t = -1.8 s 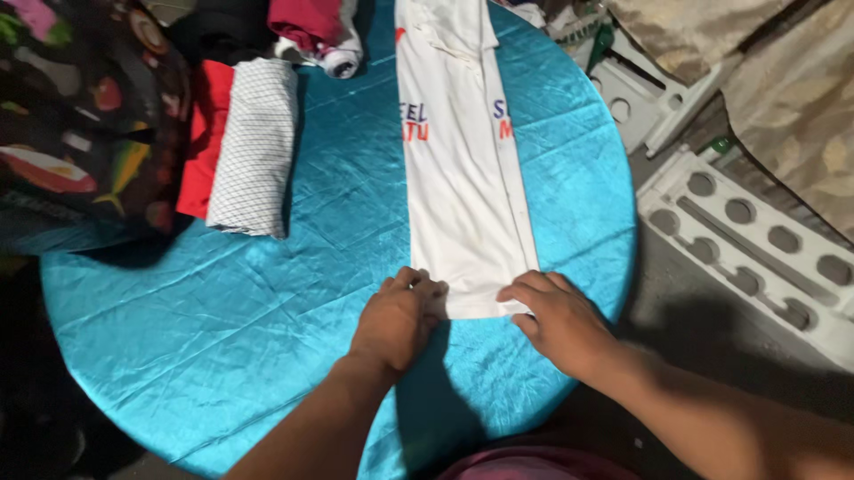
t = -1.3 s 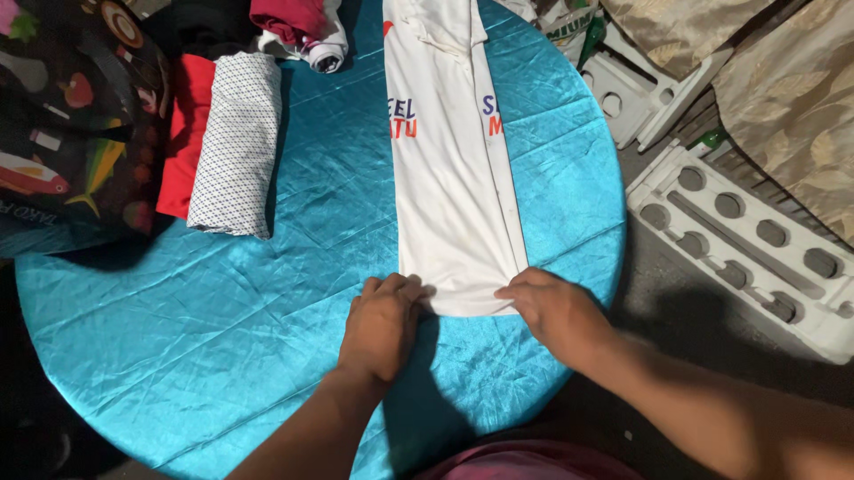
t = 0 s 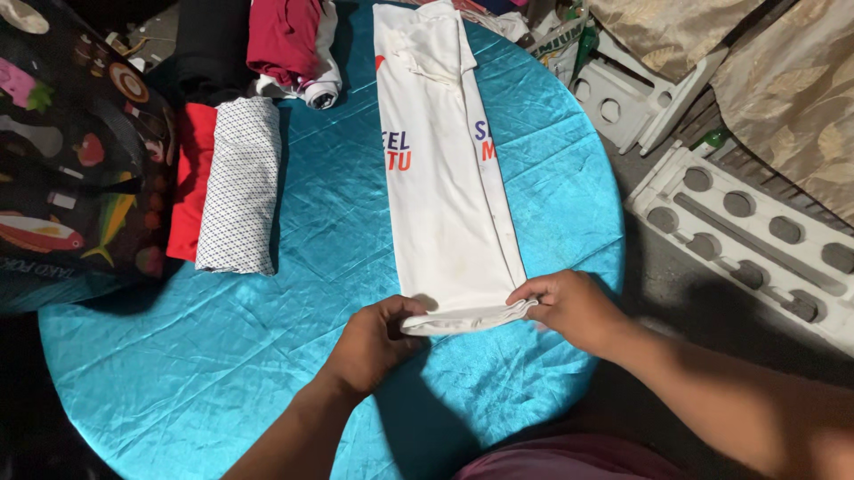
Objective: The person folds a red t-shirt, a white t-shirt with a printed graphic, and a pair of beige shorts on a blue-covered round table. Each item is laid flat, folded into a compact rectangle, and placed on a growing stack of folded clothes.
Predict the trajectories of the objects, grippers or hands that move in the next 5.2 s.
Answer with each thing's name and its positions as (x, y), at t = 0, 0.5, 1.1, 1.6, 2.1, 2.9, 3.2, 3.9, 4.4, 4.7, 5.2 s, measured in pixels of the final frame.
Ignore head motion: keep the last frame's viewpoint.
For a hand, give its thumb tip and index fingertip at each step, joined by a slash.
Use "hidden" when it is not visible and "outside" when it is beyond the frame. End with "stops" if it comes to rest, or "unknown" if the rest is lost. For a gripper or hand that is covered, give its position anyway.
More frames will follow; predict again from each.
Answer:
white printed t-shirt: (443, 165) (448, 179) (450, 177) (449, 172) (457, 172) (451, 188) (455, 196) (453, 193) (451, 187) (448, 186) (455, 188)
left hand: (420, 342)/(429, 318) (409, 328)/(414, 322) (465, 337)/(482, 316) (453, 330)/(466, 306) (424, 357)/(452, 323) (416, 333)/(430, 296) (418, 333)/(440, 317) (427, 322)/(430, 305) (445, 348)/(464, 308) (426, 349)/(448, 318) (423, 346)/(452, 314)
right hand: (523, 314)/(509, 301) (517, 315)/(515, 305) (513, 311)/(518, 313) (513, 360)/(484, 328) (545, 340)/(498, 316) (530, 316)/(516, 307) (534, 308)/(529, 301) (535, 355)/(496, 324) (531, 338)/(501, 317) (529, 339)/(504, 320) (532, 333)/(512, 311)

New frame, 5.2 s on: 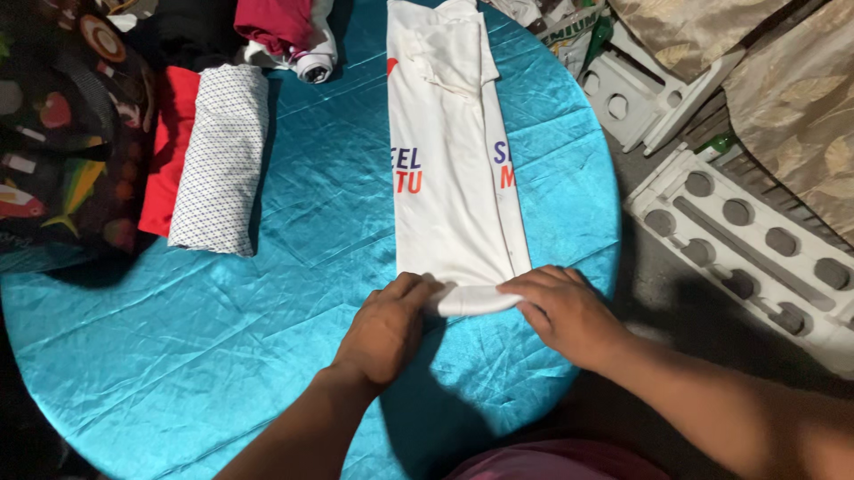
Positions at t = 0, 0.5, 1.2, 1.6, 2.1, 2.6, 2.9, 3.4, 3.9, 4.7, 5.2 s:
white printed t-shirt: (454, 160) (451, 172) (454, 166) (455, 161) (455, 161) (456, 181) (459, 179) (458, 178) (461, 183) (464, 192) (464, 192)
left hand: (413, 318)/(444, 288) (411, 305)/(429, 285) (430, 296)/(444, 279) (449, 312)/(463, 292) (431, 304)/(445, 276) (430, 293)/(426, 287) (432, 289)/(426, 284) (447, 331)/(462, 291) (441, 290)/(444, 273) (455, 324)/(477, 297) (456, 325)/(478, 287)
right hand: (522, 311)/(503, 288) (520, 299)/(513, 286) (514, 289)/(528, 286) (495, 315)/(484, 299) (520, 298)/(505, 280) (519, 290)/(519, 278) (500, 316)/(492, 298) (524, 327)/(502, 299) (531, 285)/(527, 267) (525, 300)/(510, 297) (517, 323)/(498, 295)

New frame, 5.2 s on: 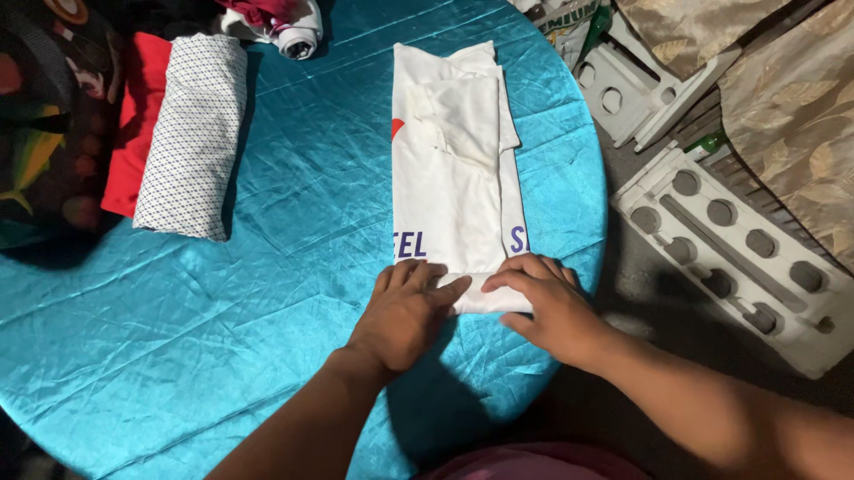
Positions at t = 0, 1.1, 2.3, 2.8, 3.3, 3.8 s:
white printed t-shirt: (456, 183) (453, 189) (453, 209) (457, 207) (452, 204) (461, 231)
left hand: (442, 317)/(466, 280) (428, 281)/(426, 270) (449, 278)/(434, 269) (451, 280)/(446, 261) (438, 295)/(457, 265) (437, 280)/(428, 262)
right hand: (502, 317)/(485, 288) (502, 304)/(488, 284) (515, 277)/(510, 260) (501, 318)/(478, 287) (510, 304)/(493, 271) (507, 278)/(515, 261)

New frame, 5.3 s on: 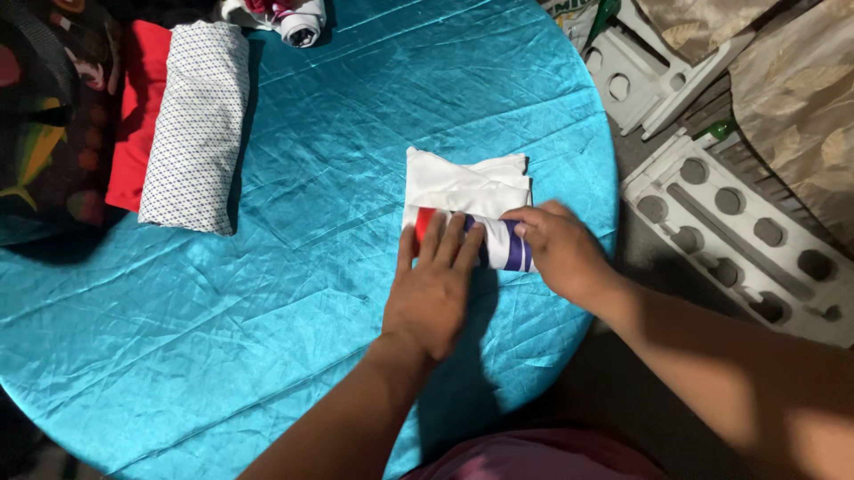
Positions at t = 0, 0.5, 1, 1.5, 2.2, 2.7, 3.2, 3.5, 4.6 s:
white printed t-shirt: (468, 219) (466, 215) (478, 252) (458, 249) (408, 274) (356, 236) (211, 152) (180, 81) (141, 115)
left hand: (455, 279)/(473, 218) (459, 278)/(466, 215) (438, 259)/(436, 246) (403, 236)/(390, 236) (395, 255)/(371, 235) (342, 205)/(317, 189) (151, 193)/(154, 191) (135, 176)/(172, 173) (169, 209)/(196, 200)
right hand: (521, 228)/(507, 214) (493, 284)/(485, 224) (518, 261)/(505, 215) (461, 301)/(433, 250) (409, 260)/(417, 241) (380, 253)/(382, 204) (222, 160)/(228, 115) (175, 103)/(200, 70) (218, 205)/(210, 186)

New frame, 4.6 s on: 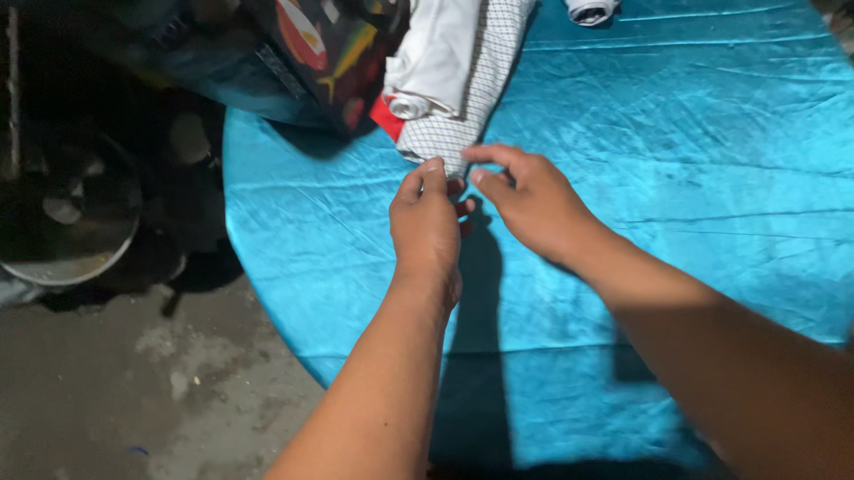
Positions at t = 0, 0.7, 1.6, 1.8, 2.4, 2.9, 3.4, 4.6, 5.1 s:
left hand: (438, 164)/(451, 162) (463, 470)/(451, 449) outside outside outside unknown
right hand: (478, 177)/(469, 155) (521, 399)/(502, 392) outside outside outside outside outside outside outside

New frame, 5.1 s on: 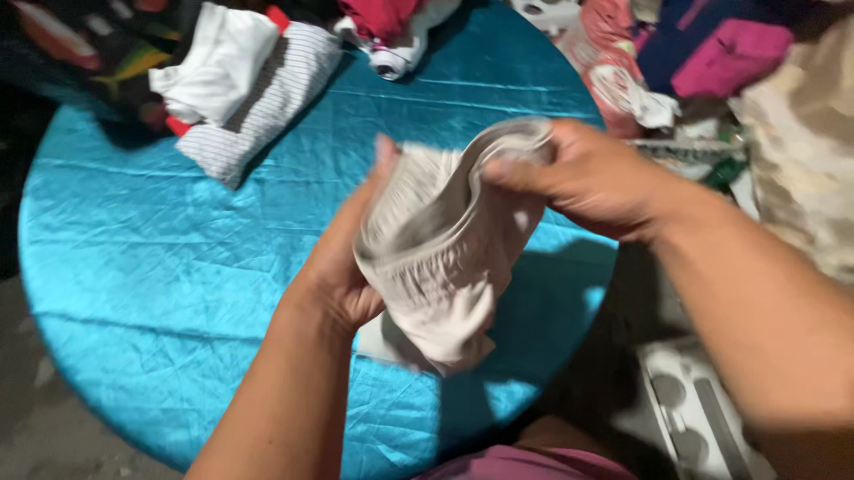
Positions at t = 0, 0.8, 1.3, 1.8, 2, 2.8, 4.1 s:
beige shorts: (447, 247) (425, 177) (433, 194) (416, 200) (416, 200) (415, 202) (404, 214)
left hand: (387, 149)/(455, 167) (342, 263)/(332, 247) (355, 294)/(352, 275) (355, 291)/(349, 274) (351, 292)/(345, 270) (322, 300)/(311, 266) (523, 296)/(528, 267)
right hand: (495, 168)/(480, 162) (561, 255)/(558, 243) (557, 276)/(571, 267) (513, 285)/(543, 236) (509, 284)/(543, 225) (573, 281)/(544, 232) (589, 153)/(596, 157)

